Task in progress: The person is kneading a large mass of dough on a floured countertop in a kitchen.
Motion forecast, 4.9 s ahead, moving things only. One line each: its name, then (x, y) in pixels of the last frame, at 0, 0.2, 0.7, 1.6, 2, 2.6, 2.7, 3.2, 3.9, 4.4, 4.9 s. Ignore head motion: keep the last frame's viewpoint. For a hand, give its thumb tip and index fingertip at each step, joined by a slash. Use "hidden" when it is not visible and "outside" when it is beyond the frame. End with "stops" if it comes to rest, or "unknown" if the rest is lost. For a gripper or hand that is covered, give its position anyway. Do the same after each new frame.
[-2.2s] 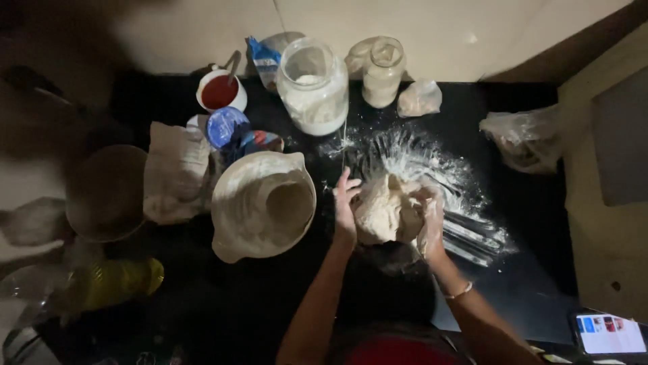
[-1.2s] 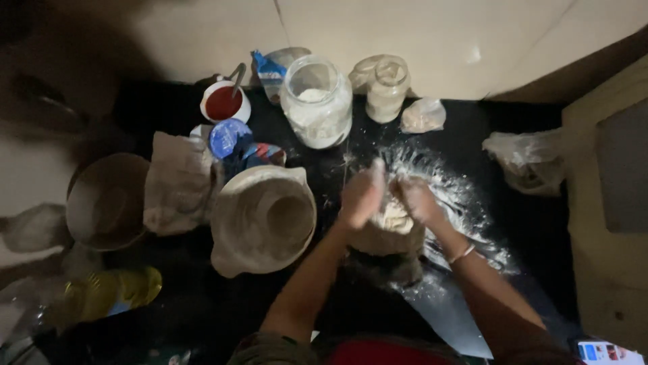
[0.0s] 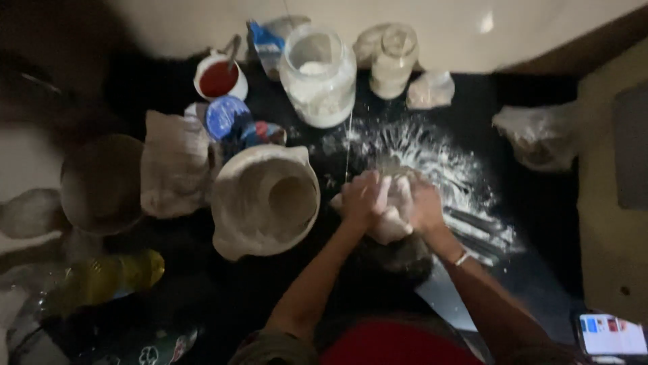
mass of dough: (390, 211) (384, 242) (389, 196) (391, 200) (394, 198) (391, 206) (384, 209) (392, 211) (386, 233) (388, 195) (389, 199)
left hand: (385, 185)/(377, 179) (343, 224)/(341, 232) (387, 147)/(378, 135) (369, 163)/(364, 167) (334, 168)/(331, 163) (375, 168)/(376, 176) (370, 170)/(377, 177) (368, 168)/(372, 164) (373, 198)/(370, 184) (376, 155)/(378, 142) (364, 137)/(365, 146)
right hand: (404, 191)/(408, 190) (376, 256)/(396, 230) (397, 164)/(403, 158) (392, 205)/(406, 206) (459, 160)/(452, 166) (406, 194)/(406, 188) (398, 197)/(411, 188) (394, 182)/(405, 174) (396, 216)/(400, 205) (379, 187)/(393, 163) (396, 171)/(396, 186)

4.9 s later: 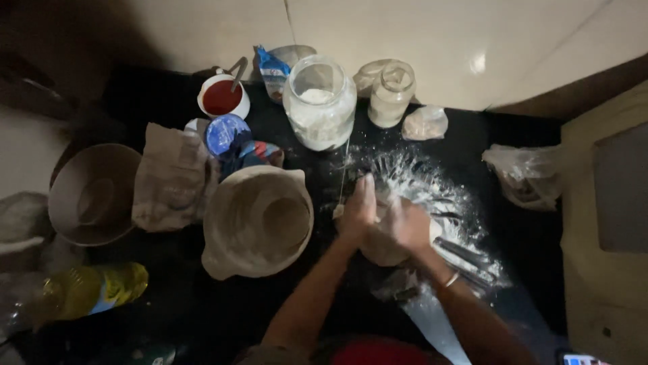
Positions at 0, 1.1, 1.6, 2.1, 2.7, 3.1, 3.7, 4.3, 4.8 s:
mass of dough: (388, 231) (380, 243) (376, 233) (385, 242) (375, 237) stops
large clear flour jar: (320, 103) (320, 103) (320, 103) (320, 103) (320, 103) (316, 108) (419, 214) (477, 337) (482, 350)
left hand: (366, 168)/(366, 176) (325, 234)/(340, 214) (331, 261)/(326, 238) (327, 246)/(360, 227) (327, 244)/(338, 227) (317, 237)/(331, 220) (376, 246)/(376, 229) (416, 301)/(447, 296) (403, 297)/(456, 294)
right hand: (395, 201)/(394, 216) (406, 218)/(405, 212) (357, 198)/(382, 180) (361, 235)/(382, 244) (332, 169)/(335, 162) (328, 118)/(323, 112) (420, 214)/(413, 181) (410, 288)/(439, 280) (418, 292)/(431, 290)

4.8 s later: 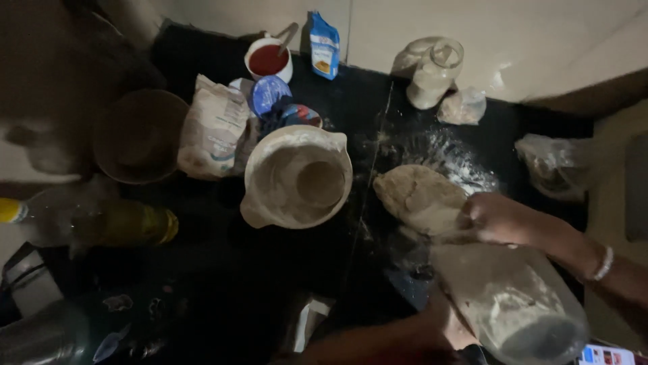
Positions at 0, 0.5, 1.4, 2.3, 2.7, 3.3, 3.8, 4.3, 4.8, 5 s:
mass of dough: (421, 197) (421, 197) (421, 197) (427, 183) (423, 187) (442, 174) (427, 193) (435, 192) (424, 192) (417, 193)
large clear flour jar: (508, 292) (487, 189) (358, 87) (370, 88) stops
left hand: (436, 244)/(485, 246) (384, 220)/(410, 210) (365, 200)/(376, 198) (373, 184)/(375, 184) (370, 173)/(371, 166) (384, 175)/(407, 179) (379, 176)/(378, 166) (381, 181)/(382, 171) (397, 185)/(398, 173) (385, 189)/(389, 176)
right hand: (453, 239)/(465, 238) (487, 179)/(482, 132) (372, 82)/(364, 87) (406, 221)/(393, 205) (443, 183)/(455, 165) (440, 184)/(458, 161) (426, 226)/(437, 184) (444, 176)/(448, 170) (403, 230)/(417, 206) (402, 207)/(410, 195)

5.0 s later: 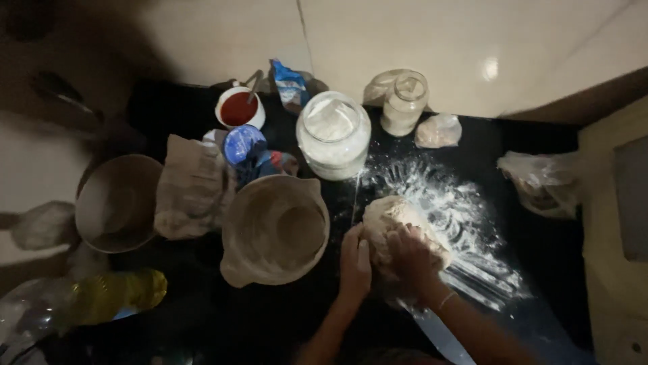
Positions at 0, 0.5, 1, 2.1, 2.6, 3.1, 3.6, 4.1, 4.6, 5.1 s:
mass of dough: (401, 235) (394, 223) (396, 244) (407, 215) (413, 255) (413, 242) (408, 210) (424, 280) (413, 213) (426, 249)
left hand: (360, 242)/(365, 226) (359, 248)/(359, 234) (403, 292)/(401, 263) (384, 294)/(391, 281) (365, 268)/(374, 267) (347, 260)/(368, 262) (355, 269)/(364, 261) (387, 262)/(386, 244) (349, 238)/(358, 229) (390, 258)/(394, 242)
right hand: (388, 250)/(395, 237) (392, 236)/(396, 218) (358, 207)/(364, 204) (393, 197)/(393, 188) (385, 256)/(400, 251) (385, 244)/(396, 241) (383, 193)/(390, 187) (400, 299)/(408, 296) (383, 191)/(396, 181) (435, 256)/(431, 245)

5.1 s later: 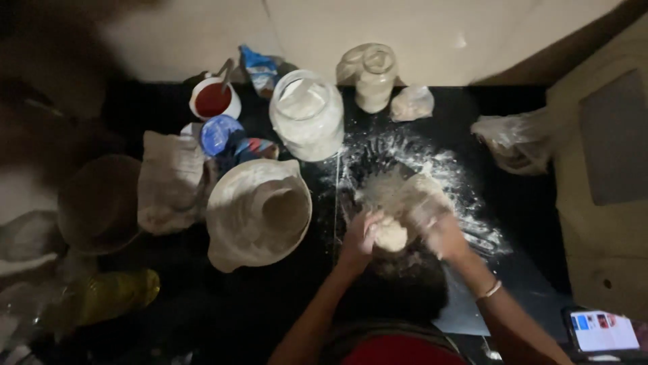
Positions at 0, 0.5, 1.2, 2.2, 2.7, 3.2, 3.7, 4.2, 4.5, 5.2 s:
mass of dough: (407, 211) (399, 209) (392, 197) (392, 190) (388, 206) (394, 207) (382, 178) (383, 178) (381, 185) (393, 200)
left hand: (374, 225)/(377, 209) (401, 232)/(394, 200) (395, 259)/(386, 224) (393, 260)/(385, 221) (387, 245)/(381, 225) (346, 230)/(352, 220) (380, 212)/(365, 185) (356, 223)/(348, 199) (316, 209)/(348, 190) (366, 193)/(375, 190)
right hand: (415, 215)/(410, 206) (396, 203)/(402, 203) (370, 140)/(382, 146) (383, 165)/(382, 172) (376, 182)/(386, 184) (372, 215)/(382, 217) (359, 150)/(369, 158) (343, 193)/(332, 184) (352, 216)/(346, 210) (394, 185)/(398, 182)

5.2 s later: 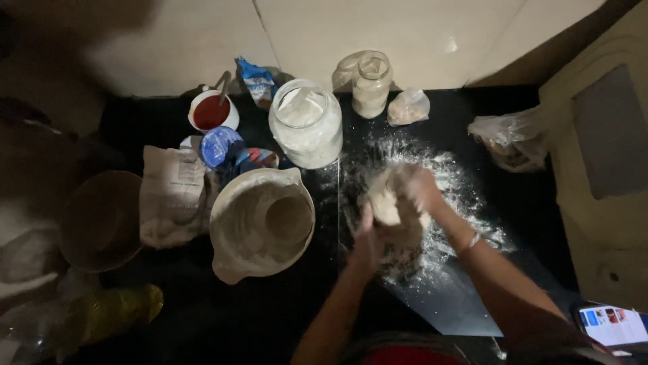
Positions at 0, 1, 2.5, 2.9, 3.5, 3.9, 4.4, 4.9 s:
left hand: (366, 196)/(375, 191) (399, 240)/(391, 212) (367, 234)/(380, 222) (373, 251)/(387, 235) (364, 234)/(368, 233) (344, 248)/(352, 231) (347, 206)/(344, 195) (402, 256)/(403, 237)
right hand: (393, 185)/(396, 182) (396, 166)/(385, 157) (388, 210)/(404, 217) (363, 166)/(376, 174) (382, 209)/(388, 204) (355, 219)/(367, 221) (376, 134)/(374, 139) (392, 206)/(408, 217)

